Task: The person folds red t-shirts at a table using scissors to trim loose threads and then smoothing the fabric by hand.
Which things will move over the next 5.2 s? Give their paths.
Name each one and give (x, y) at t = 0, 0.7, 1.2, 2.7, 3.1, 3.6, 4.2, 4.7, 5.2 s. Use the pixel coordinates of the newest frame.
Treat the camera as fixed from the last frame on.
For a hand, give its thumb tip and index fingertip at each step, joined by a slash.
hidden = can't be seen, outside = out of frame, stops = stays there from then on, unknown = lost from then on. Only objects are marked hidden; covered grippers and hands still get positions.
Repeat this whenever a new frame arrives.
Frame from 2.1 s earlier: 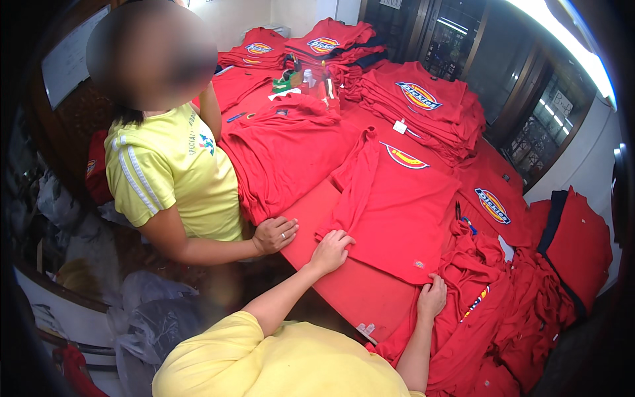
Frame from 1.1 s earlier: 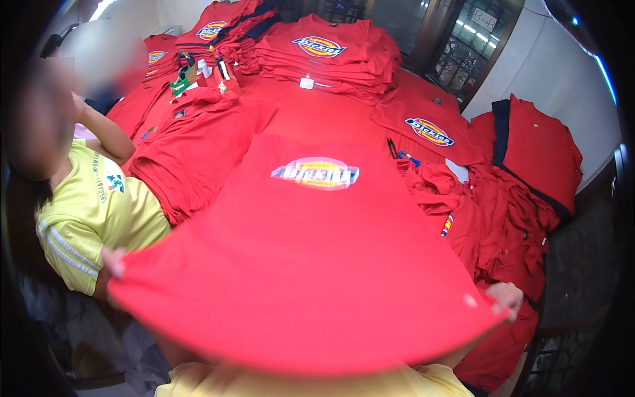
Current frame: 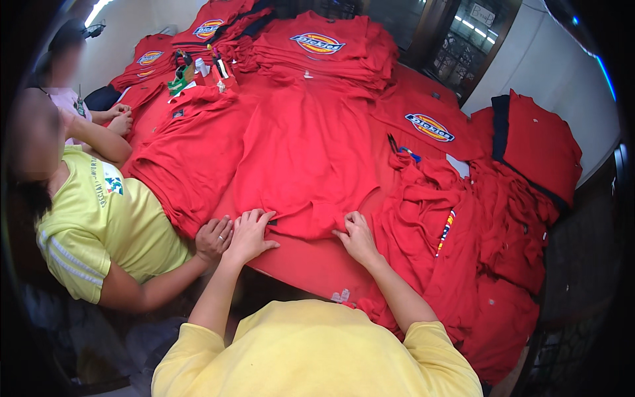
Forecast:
red sleeveless Dickies shirt: (308, 159) (310, 196) (313, 177) (316, 175) (308, 142) (338, 172) (321, 122) (311, 193) (311, 201)
left hand: (275, 245)/(271, 213) (270, 265)/(293, 234) (267, 208)/(248, 193) (260, 211)/(255, 209) (189, 131)/(191, 120) (146, 94)/(150, 82) (187, 99)/(188, 98) (287, 205)/(283, 188) (275, 167)/(276, 158)
right hand: (336, 234)/(340, 220) (416, 253)/(405, 241) (384, 207)/(392, 191) (391, 200)/(394, 196) (455, 143)/(450, 141) unknown

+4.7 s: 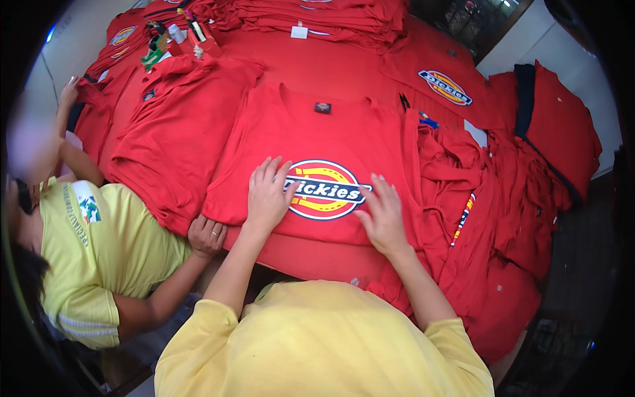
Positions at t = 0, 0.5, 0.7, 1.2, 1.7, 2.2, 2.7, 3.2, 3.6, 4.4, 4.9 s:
red sleeveless Dickies shirt: (317, 174) (318, 183) (319, 186) (320, 180) (321, 184) (320, 183) (319, 182) (315, 172) (313, 179) (314, 187) (315, 179)
left hand: (290, 185)/(283, 166) (272, 140)/(272, 129) (275, 100)/(275, 91) (280, 93)/(279, 89) (276, 92)/(271, 89) (258, 107)/(250, 109) (273, 89)/(283, 91) (339, 223)/(337, 174) (340, 227)/(339, 179) (217, 173)/(223, 171) (245, 141)/(233, 136)
right hand: (364, 213)/(368, 193) (368, 167)/(365, 161) (360, 126)/(363, 125) (386, 113)/(389, 111) (386, 105)/(391, 107) (402, 118)/(406, 126) (399, 112)/(385, 111) (319, 208)/(323, 182) (318, 212)/(321, 189) (426, 210)/(418, 201) (407, 179)/(409, 175)

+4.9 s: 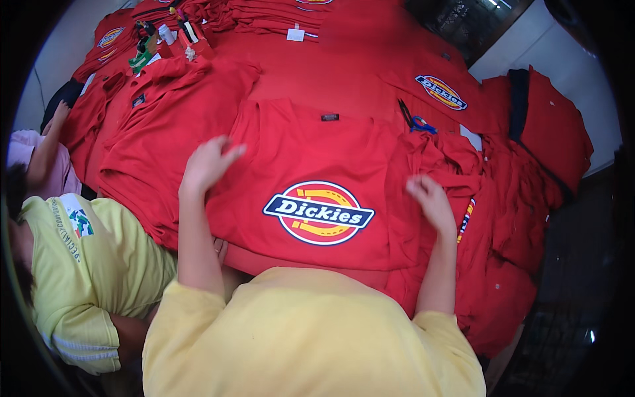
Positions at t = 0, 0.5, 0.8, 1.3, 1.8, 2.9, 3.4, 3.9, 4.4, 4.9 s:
red sleeveless Dickies shirt: (316, 189) (318, 195) (325, 192) (309, 188) (304, 184) (319, 180) (318, 175) (322, 178) (328, 178) (318, 175)
left hand: (241, 151)/(227, 144) (288, 260)/(292, 250) (301, 177)/(293, 165) (224, 125)/(221, 121) (274, 137)/(260, 111) (265, 129)/(256, 110) (353, 173)/(350, 142) (351, 157)/(340, 123) (263, 133)/(244, 117) (269, 137)/(261, 122)
right hand: (409, 187)/(410, 182) (392, 226)/(395, 217) (361, 165)/(352, 158) (346, 138)/(341, 128) (286, 147)/(290, 122) (385, 161)/(392, 148) (358, 145)/(363, 128) (380, 147)/(385, 130) (418, 160)/(431, 147) (396, 152)/(397, 139)

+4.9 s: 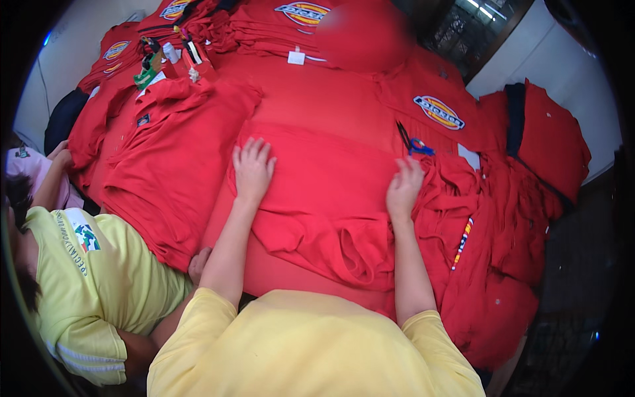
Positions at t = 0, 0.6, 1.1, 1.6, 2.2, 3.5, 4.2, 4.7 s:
left hand: (272, 160)/(264, 145) (294, 167)/(278, 144) (293, 171)/(276, 148) (292, 173)/(276, 152) (275, 155)/(256, 134) (309, 175)/(301, 154) (334, 182)/(326, 157) (341, 186)/(337, 159)
right hand: (395, 175)/(396, 162) (279, 128)/(286, 125) (273, 135)/(286, 128) (273, 133)/(286, 126) (272, 133)/(285, 124) (291, 137)/(305, 116) (319, 140)/(330, 119) (368, 136)/(367, 128)

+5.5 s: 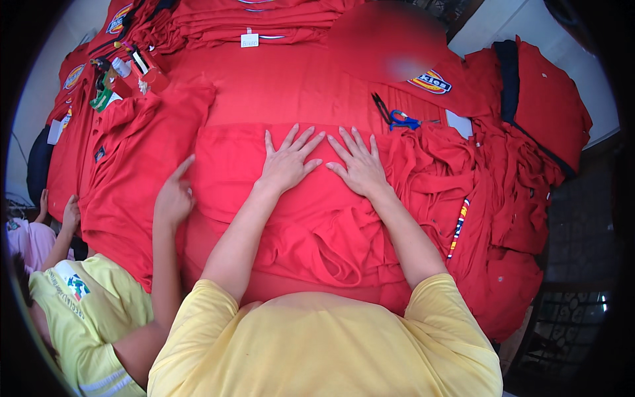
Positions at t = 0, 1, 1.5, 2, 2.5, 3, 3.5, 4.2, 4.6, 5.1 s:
red sleeveless Dickies shirt: (298, 198) (298, 198) (298, 198) (298, 198) (298, 198) (312, 191) (296, 178) (324, 137) (332, 170) (354, 220)
left hand: (321, 165)/(318, 131) (306, 161)/(296, 134) unknown

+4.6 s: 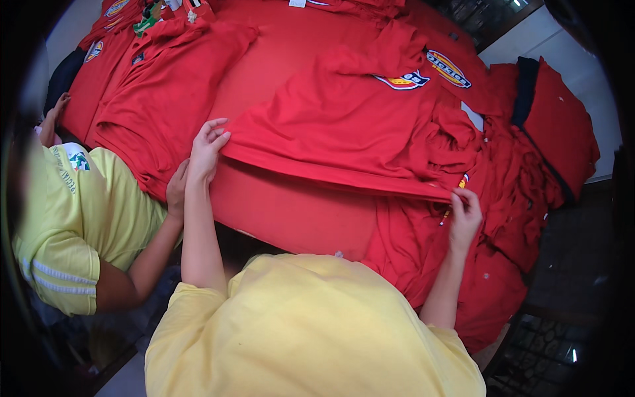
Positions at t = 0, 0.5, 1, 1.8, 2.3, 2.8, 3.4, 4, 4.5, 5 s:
red sleeveless Dickies shirt: (347, 124) (363, 164) (344, 191) (333, 162) (337, 132) (317, 131) outside outside stops
left hand: (229, 135)/(226, 121) (207, 186)/(209, 165) (263, 157)/(248, 148) (107, 126)/(102, 111) (178, 69)/(185, 62) (118, 116)/(108, 101) unknown
right hand: (452, 196)/(454, 191) (489, 254)/(490, 246) (432, 164)/(436, 169) (554, 188)/(558, 178) (517, 118)/(515, 107) (551, 168)/(554, 168) unknown

